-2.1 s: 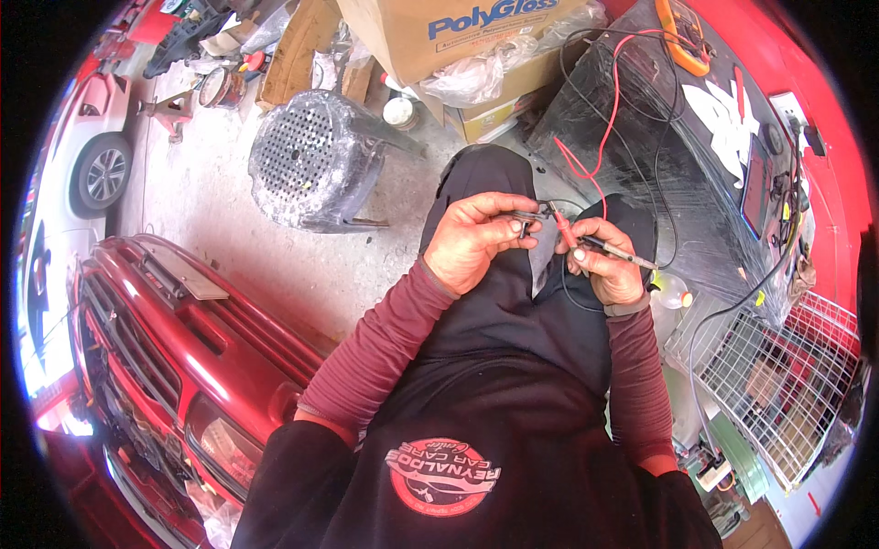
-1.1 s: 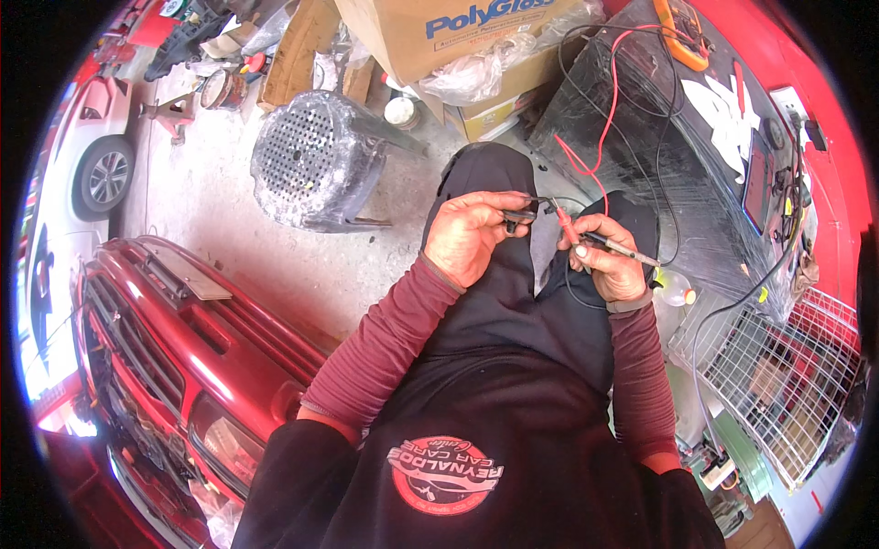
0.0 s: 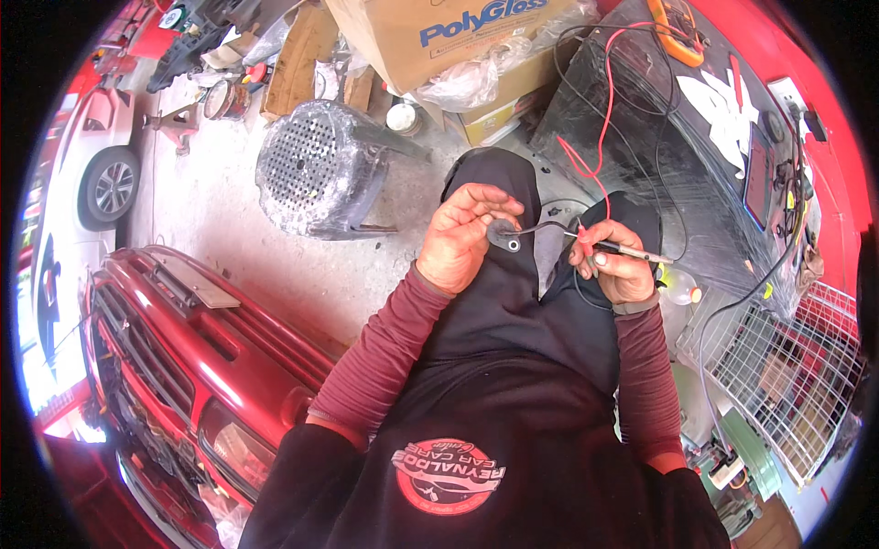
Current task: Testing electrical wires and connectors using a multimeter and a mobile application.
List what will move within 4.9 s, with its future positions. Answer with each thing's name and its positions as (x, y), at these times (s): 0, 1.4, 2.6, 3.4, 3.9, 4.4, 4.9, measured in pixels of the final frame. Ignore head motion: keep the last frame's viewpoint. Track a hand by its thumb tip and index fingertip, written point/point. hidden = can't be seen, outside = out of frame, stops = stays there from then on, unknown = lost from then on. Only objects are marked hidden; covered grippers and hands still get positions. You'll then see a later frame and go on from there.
red multimeter probe: (585, 244) (585, 234) (632, 199) (676, 228) (689, 234) (683, 236) (673, 230)
black multimeter probe: (625, 251) (633, 278) (653, 242) (691, 271) (687, 267) stops
black sensor with cable: (504, 235) (551, 252) (610, 232) (622, 253) (642, 261) (640, 266) (632, 267)
left hand: (491, 222)/(502, 196) (538, 228)/(548, 210) (605, 266)/(606, 199) (615, 283)/(618, 231) (621, 263)/(626, 242) (627, 266)/(629, 252) (614, 264)/(621, 251)
right hand: (599, 258)/(588, 240) (573, 262)/(583, 232) (613, 230)/(617, 210) (657, 252)/(664, 220) (664, 265)/(660, 222) (657, 265)/(657, 228) (648, 259)/(648, 225)

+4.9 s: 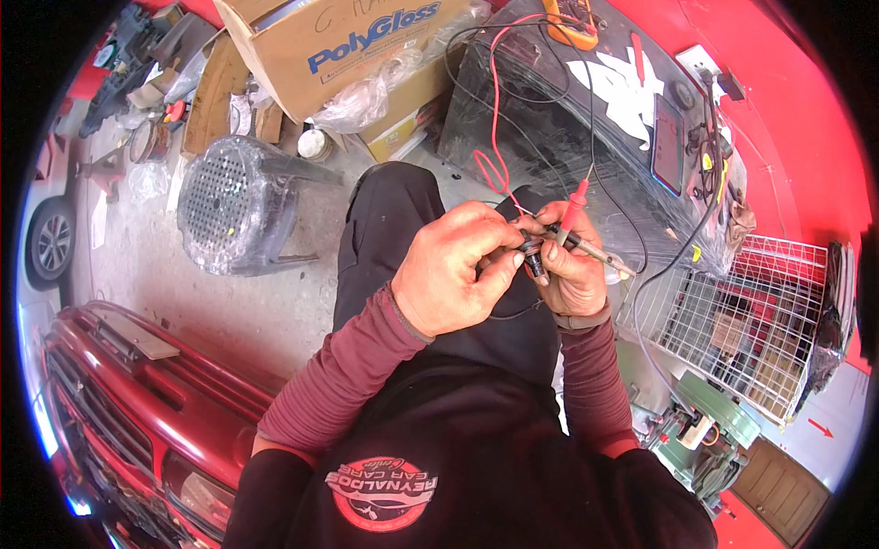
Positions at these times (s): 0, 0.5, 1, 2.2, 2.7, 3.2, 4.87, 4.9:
red multimeter probe: (573, 211) (567, 210) (564, 201) (534, 215) (530, 223) (524, 229) (531, 242) (530, 242)
black multimeter probe: (589, 248) (587, 251) (579, 241) (572, 255) (564, 252) (560, 255) (564, 271) (564, 271)
black sensor with cable: (533, 255) (530, 260) (529, 248) (499, 253) (500, 269) (500, 277) (492, 279) (491, 279)
left hand: (512, 256)/(516, 242) (504, 263)/(510, 248) (509, 263)/(517, 243) (472, 249)/(473, 242) (484, 274)/(493, 254) (480, 280)/(492, 268) (471, 272)/(476, 263) (472, 272)/(475, 263)
right hand: (549, 245)/(546, 211) (545, 247)/(538, 218) (553, 232)/(533, 211) (506, 250)/(514, 225) (513, 259)/(511, 234) (506, 269)/(504, 243) (503, 279)/(508, 247) (503, 280)/(508, 248)

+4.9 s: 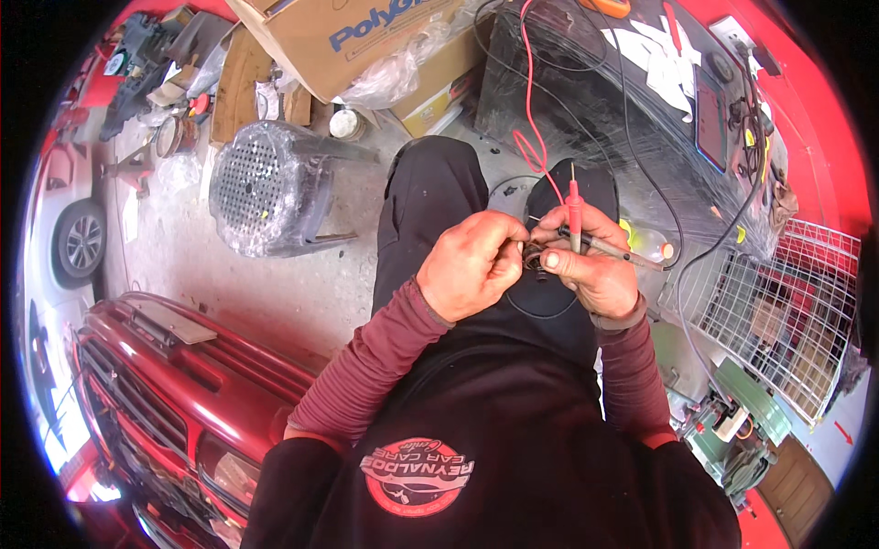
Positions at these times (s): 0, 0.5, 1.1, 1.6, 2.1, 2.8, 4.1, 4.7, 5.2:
red multimeter probe: (574, 217) (568, 203) (584, 194) (569, 207) (573, 202) (559, 211) (640, 196) (638, 226) (632, 240)
black multimeter probe: (610, 248) (608, 249) (625, 238) (614, 244) (614, 240) (605, 252) (672, 240) (673, 255) (670, 268)
black sensor with cable: (534, 255) (533, 240) (555, 219) (548, 234) (548, 229) (534, 236) (385, 279) stops
thin orange rubber seal: hidden (527, 243) (501, 232) (480, 223) (449, 203) hidden hidden hidden hidden
left hand: (514, 248)/(517, 239) (503, 245)/(509, 241) (469, 251)/(475, 248) (471, 226)/(461, 208) (430, 198)/(422, 182) (527, 252)/(528, 221) (403, 287)/(403, 280) (483, 289)/(514, 272) (571, 293)/(579, 279)
right hand: (546, 256)/(552, 223) (548, 242)/(556, 210) (565, 237)/(572, 207) (551, 257)/(561, 219) (554, 250)/(564, 217) (538, 257)/(550, 217) (631, 215)/(630, 201) (640, 239)/(635, 224) (638, 256)/(634, 239)

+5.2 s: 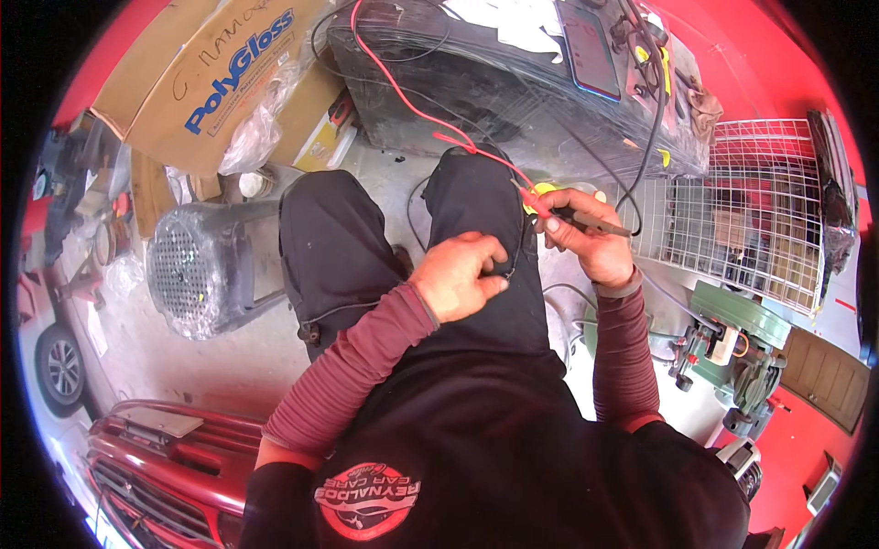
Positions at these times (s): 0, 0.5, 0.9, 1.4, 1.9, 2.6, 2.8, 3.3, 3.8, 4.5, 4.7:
red multimeter probe: (538, 207) (545, 192) (535, 197) (542, 189) (515, 190) (511, 190) (495, 181) (545, 102) (533, 109) (499, 121) (497, 115)
black multimeter probe: (591, 221) (584, 208) (572, 218) (589, 195) (564, 198) (579, 194) (567, 194) (622, 138) (614, 144) (598, 132) (595, 122)
white wire connector plug: hidden hidden outside outside outside (317, 14) (344, 71) (285, 34) (266, 43) (407, 36) (409, 38)
left hand: (498, 281)/(501, 264) (496, 338)/(495, 327) (439, 198)/(440, 178) outside outside (341, 50)/(336, 0) (358, 103)/(358, 57) (296, 54)/(305, 16) (282, 54)/(288, 17) (421, 73)/(422, 3) (424, 76)/(427, 6)
right hand: (550, 222)/(542, 205) (546, 212)/(545, 195) (536, 211)/(536, 202) (557, 193)/(541, 193) (529, 197)/(518, 195) (534, 192)/(521, 194) (516, 201)/(497, 188) (567, 115)/(537, 99) (556, 124)/(556, 105) (541, 123)/(530, 101) (530, 109)/(520, 88)

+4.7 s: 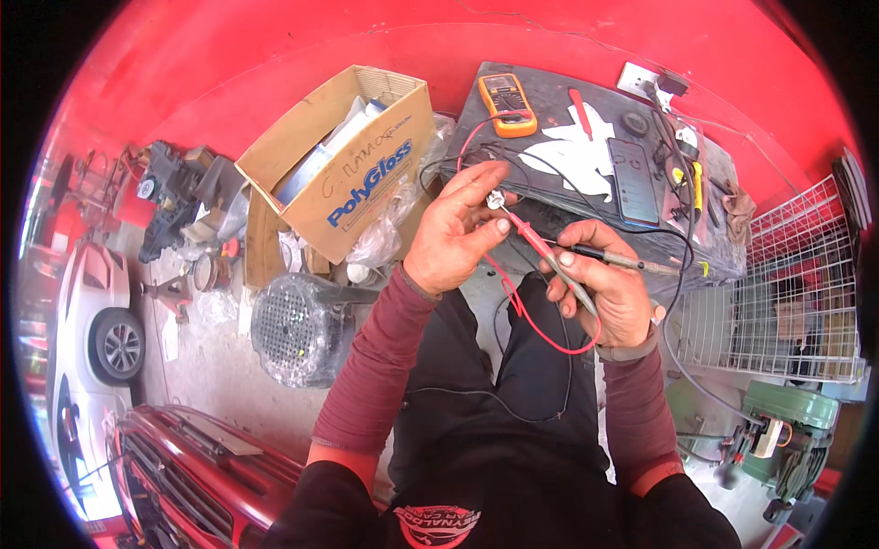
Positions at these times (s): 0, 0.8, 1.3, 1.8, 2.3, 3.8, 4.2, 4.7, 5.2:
red multimeter probe: (551, 258) (541, 235) (549, 225) (552, 211) (481, 160) hidden (484, 154) (490, 188) (443, 159)
black multimeter probe: (615, 258) (606, 220) (616, 206) (620, 204) (637, 251) (580, 374) (582, 373) (579, 377) (586, 361)
left hand: (506, 226)/(507, 169) (498, 206)/(500, 171) (497, 199)/(502, 170) (500, 195)/(506, 179) (465, 174)/(460, 160) (459, 180)/(454, 175) (459, 181)/(454, 173) (463, 201)/(456, 194) (443, 178)/(439, 168)
right hand: (571, 254)/(567, 237) (558, 223)/(548, 204) (570, 210)/(549, 194) (563, 189)/(537, 184) (646, 229)/(585, 235) (560, 411)/(560, 410) (562, 403)/(561, 405) (564, 413)/(559, 413) (567, 395)/(563, 400)

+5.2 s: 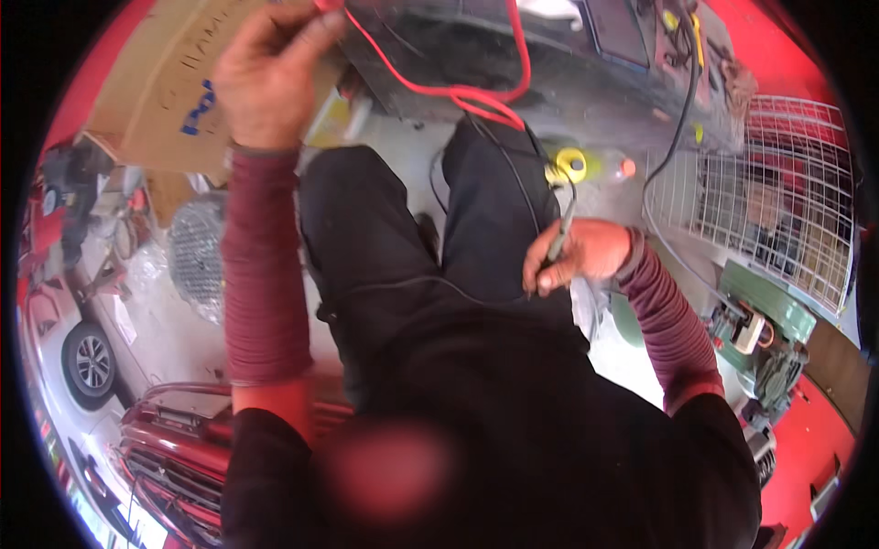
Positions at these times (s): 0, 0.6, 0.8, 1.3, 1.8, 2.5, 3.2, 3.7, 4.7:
red multimeter probe: (327, 4) (334, 7) (337, 8) (377, 38) (214, 74) (263, 58) (294, 24) (290, 23) (257, 3)
black multimeter probe: (558, 243) (560, 256) (560, 248) (556, 265) (559, 256) (572, 248) (580, 238) stops
white wire connector plug: hidden hidden hidden hidden (306, 34) (344, 16) outside stops
left hand: (330, 27)/(323, 17) (351, 30)/(342, 22) (344, 33)/(333, 18) (351, 59)/(343, 48) (295, 41)/(283, 36) (345, 16)/(319, 22) outside outside outside
right hand: (538, 287)/(532, 290) (543, 297)/(534, 295) (541, 290)/(533, 290) (541, 294)/(530, 296) (541, 291)/(527, 297) (552, 281)/(535, 282) (550, 273)/(536, 277) (551, 270)/(537, 274) (559, 266)/(542, 266)

